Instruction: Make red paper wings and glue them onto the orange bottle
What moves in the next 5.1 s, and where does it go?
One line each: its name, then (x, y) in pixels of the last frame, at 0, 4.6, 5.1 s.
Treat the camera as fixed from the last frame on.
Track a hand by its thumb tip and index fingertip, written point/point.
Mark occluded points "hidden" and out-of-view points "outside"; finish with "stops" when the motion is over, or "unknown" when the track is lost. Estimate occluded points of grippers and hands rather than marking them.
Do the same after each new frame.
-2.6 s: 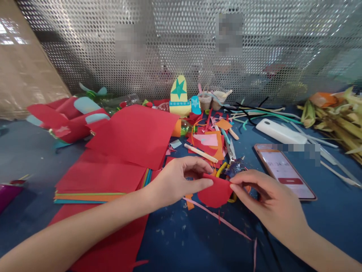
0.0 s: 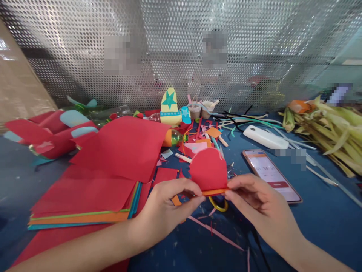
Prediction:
red paper wing with orange folded edge: (209, 172) (188, 151) (187, 150)
left hand: (199, 197)/(200, 202) (183, 177)/(188, 176) (184, 177)/(188, 176)

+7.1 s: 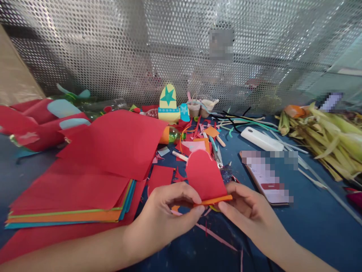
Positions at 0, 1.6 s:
red paper wing with orange folded edge: (206, 178) (194, 162)
left hand: (198, 208)/(200, 211) (189, 188)/(191, 189)
right hand: (218, 203)/(214, 204) (228, 197)/(242, 199)

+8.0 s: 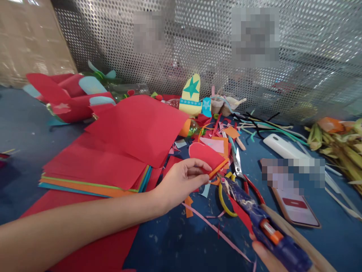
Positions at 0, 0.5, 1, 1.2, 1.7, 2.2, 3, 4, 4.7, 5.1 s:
red paper wing with orange folded edge: (208, 157) (209, 157) (208, 158) (208, 157) (208, 153) (207, 154) (207, 154) (223, 169) (227, 177) (229, 179)
dark blue hot glue gun: hidden hidden (266, 214) (267, 209) (265, 210) (269, 209) (273, 204) (247, 213) stops
left hand: (211, 178)/(210, 173) (211, 178)/(210, 173) (211, 178)/(209, 173) (211, 178)/(210, 173) (208, 176)/(208, 173) (207, 178)/(208, 174) (208, 177)/(208, 173) (221, 201)/(215, 188) (225, 207)/(220, 202) (222, 207)/(221, 203)

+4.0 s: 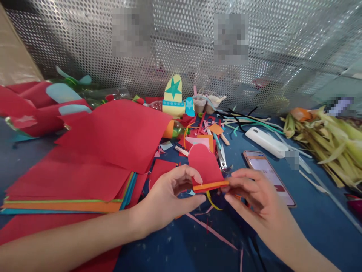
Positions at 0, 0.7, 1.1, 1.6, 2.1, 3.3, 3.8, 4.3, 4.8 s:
red paper wing with orange folded edge: (205, 168) (209, 175) (211, 176) (210, 177) (213, 182) (215, 173) (237, 160) (228, 168) (222, 169)
left hand: (204, 199)/(198, 187) (208, 204)/(203, 200) (206, 205)/(204, 201) (208, 206)/(201, 203) (209, 210)/(206, 211) (201, 180)/(196, 180) (182, 148)/(179, 155) (180, 145)/(173, 161) (188, 158)/(183, 164)
right hand: (230, 195)/(232, 179) (227, 198)/(229, 195) (226, 200)/(233, 201) (225, 204)/(232, 204) (222, 205)/(235, 206) (232, 191)/(235, 189) (259, 170)/(260, 172) (251, 173)/(250, 180) (244, 175)/(244, 179)

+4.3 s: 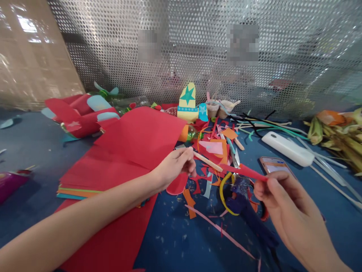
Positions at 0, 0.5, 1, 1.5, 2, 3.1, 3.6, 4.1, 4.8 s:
red paper wing with orange folded edge: (243, 172) (237, 172) (233, 210) (226, 210) (226, 205) (226, 208) (226, 209) (225, 206) (243, 207)
bottle wrapped in orange paper: (184, 133) (184, 133) (184, 133) (184, 133) (184, 133) (168, 133) (175, 138) (180, 134) (207, 144)
loose red paper sheet: (143, 136) (143, 136) (143, 136) (143, 136) (143, 136) (125, 98) (135, 109) stops
left hand: (195, 147)/(189, 162) (203, 159)/(199, 165) (228, 206)/(223, 186) (219, 192)/(213, 187) (183, 151)/(181, 144) (141, 125)/(155, 117) (159, 146)/(167, 126) (172, 142)/(169, 120) (188, 134)/(198, 144)
right hand: (268, 178)/(267, 184) (261, 179)/(261, 184) (250, 191)/(252, 202) (245, 194)/(242, 193) (245, 194)/(243, 194) unknown

